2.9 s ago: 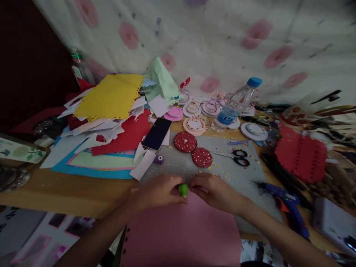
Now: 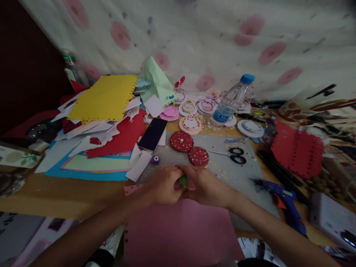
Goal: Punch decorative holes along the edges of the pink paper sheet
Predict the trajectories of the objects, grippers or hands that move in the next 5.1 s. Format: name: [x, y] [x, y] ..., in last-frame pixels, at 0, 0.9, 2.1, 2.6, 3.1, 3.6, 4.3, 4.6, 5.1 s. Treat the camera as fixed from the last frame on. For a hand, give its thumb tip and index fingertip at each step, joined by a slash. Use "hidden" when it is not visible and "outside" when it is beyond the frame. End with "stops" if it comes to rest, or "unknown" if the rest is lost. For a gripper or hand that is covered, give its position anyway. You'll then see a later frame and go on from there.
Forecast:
pink paper sheet: [179, 223] [175, 222] [179, 218] [170, 219] [169, 220] [169, 216] [166, 222] [165, 221] [161, 223]
small green craft punch: [183, 182] [186, 179] [181, 178] [188, 177] [188, 178] [182, 175] [187, 176] stops
left hand: [183, 188]/[183, 184] [190, 191]/[186, 183] [185, 189]/[181, 184] [192, 188]/[187, 182] [188, 187]/[190, 181] [186, 186]/[184, 181] [188, 183]/[193, 177] [189, 184]/[189, 179] [191, 184]/[188, 179]
right hand: [184, 195]/[174, 170] [194, 179]/[194, 183] [204, 177]/[204, 183] [198, 176]/[194, 173] [188, 192]/[186, 175] [204, 175]/[207, 183] [186, 189]/[181, 173] [191, 190]/[184, 167] [194, 179]/[197, 188]

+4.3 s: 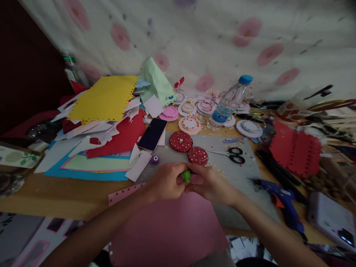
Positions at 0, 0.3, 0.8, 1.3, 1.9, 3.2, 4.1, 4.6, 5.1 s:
pink paper sheet: [165, 221] [164, 221] [160, 223] [161, 223] [180, 202] [230, 214] [233, 211] [234, 209] [229, 206]
small green craft punch: [186, 176] [186, 175] [186, 174] [186, 175] [162, 149] [173, 167] [180, 171] [178, 172] [175, 168]
left hand: [187, 183]/[192, 176] [188, 184]/[188, 179] [190, 184]/[187, 179] [187, 182]/[191, 178] [168, 154]/[167, 150] [177, 167]/[179, 172] [190, 179]/[183, 178] [186, 179]/[184, 176] [181, 173]/[179, 177]
right hand: [185, 188]/[180, 172] [190, 189]/[183, 167] [193, 179]/[196, 187] [186, 187]/[181, 164] [212, 172]/[217, 182] [188, 166]/[190, 171] [186, 168]/[183, 166] [177, 189]/[175, 171] [192, 166]/[194, 169]

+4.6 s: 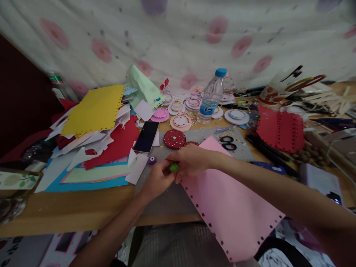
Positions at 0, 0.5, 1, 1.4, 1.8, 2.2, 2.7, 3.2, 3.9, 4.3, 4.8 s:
pink paper sheet: [228, 191] [223, 189] [221, 193] [220, 193] [222, 192] [223, 194] [221, 194] [221, 197] [218, 194] [214, 196] [217, 197]
left hand: [182, 173]/[180, 170] [175, 167]/[175, 172] [178, 168]/[177, 171] [181, 170]/[177, 173] [185, 175]/[179, 174] [180, 178]/[179, 175] [180, 176]/[177, 174] [185, 173]/[180, 174] [178, 176]/[176, 175] [179, 172]/[178, 172] [182, 172]/[177, 174]
right hand: [175, 183]/[171, 167] [185, 159]/[188, 162] [184, 161]/[185, 167] [183, 163]/[184, 169] [180, 182]/[173, 166] [177, 185]/[173, 168] [186, 163]/[186, 168] [183, 165]/[181, 167] [189, 164]/[189, 162] [182, 165]/[183, 168] [182, 165]/[183, 169]

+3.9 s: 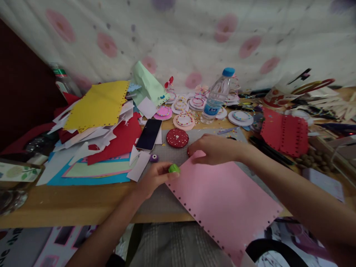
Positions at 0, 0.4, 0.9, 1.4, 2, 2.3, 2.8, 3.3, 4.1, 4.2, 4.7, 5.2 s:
pink paper sheet: [221, 194] [217, 196] [220, 197] [219, 196] [219, 196] [218, 194] [221, 194] [220, 195] [223, 207] [223, 208] [217, 217] [217, 213]
small green craft punch: [174, 169] [176, 166] [177, 166] [175, 167] [175, 167] [175, 167] [178, 169] [176, 170] [165, 158] [165, 157] [174, 161] [178, 183]
left hand: [181, 175]/[179, 174] [182, 171]/[181, 171] [185, 171]/[180, 173] [182, 173]/[179, 171] [183, 173]/[180, 171] [183, 171]/[179, 172] [185, 176]/[182, 171] [182, 178]/[178, 175] [162, 150]/[177, 161] [161, 150]/[176, 159] [171, 155]/[180, 162] [180, 188]/[185, 179]
right hand: [192, 163]/[192, 161] [185, 164]/[185, 167] [185, 164]/[186, 169] [188, 161]/[188, 165] [187, 161]/[187, 166] [187, 161]/[186, 165] [178, 185]/[175, 170] [182, 184]/[177, 165] [202, 167]/[201, 171] [205, 171]/[204, 177] [200, 179]/[190, 176] [196, 172]/[193, 174]

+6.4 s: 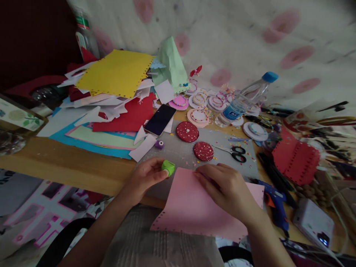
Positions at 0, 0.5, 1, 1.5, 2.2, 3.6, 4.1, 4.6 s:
pink paper sheet: [205, 202] [208, 204] [204, 203] [202, 203] [210, 204] [214, 203] [213, 203] [210, 206]
small green craft punch: [168, 168] [173, 169] [174, 169] [174, 169] [179, 171] [178, 174] stops
left hand: [169, 172]/[169, 165] [175, 170]/[174, 168] [179, 173]/[176, 168] [179, 173]/[178, 168] [187, 176]/[184, 168] [181, 181]/[181, 171] [185, 180]/[184, 172] [184, 181]/[184, 172]
right hand: [197, 175]/[195, 178] [199, 172]/[199, 179] [193, 172]/[195, 180] [192, 171]/[193, 178] [179, 190]/[179, 157] [197, 171]/[194, 178] [178, 190]/[175, 171] [192, 174]/[188, 169]

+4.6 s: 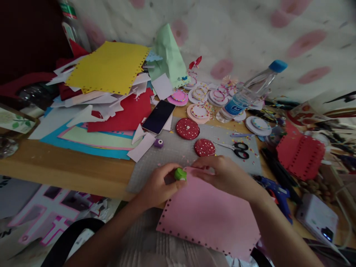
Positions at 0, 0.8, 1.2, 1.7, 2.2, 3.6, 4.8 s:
pink paper sheet: [212, 208] [214, 207] [213, 208] [217, 208] [221, 205] [221, 206] [214, 205]
left hand: [185, 182]/[185, 172] [183, 180]/[182, 172] [182, 182]/[186, 173] [185, 186]/[185, 175] [186, 184]/[185, 176] [189, 187]/[187, 182] [181, 176]/[179, 170]
right hand: [193, 175]/[189, 169] [193, 177]/[189, 157] [180, 190]/[173, 176] [197, 169]/[193, 172] [197, 170]/[192, 170] [192, 187]/[187, 162] [197, 163]/[193, 166]

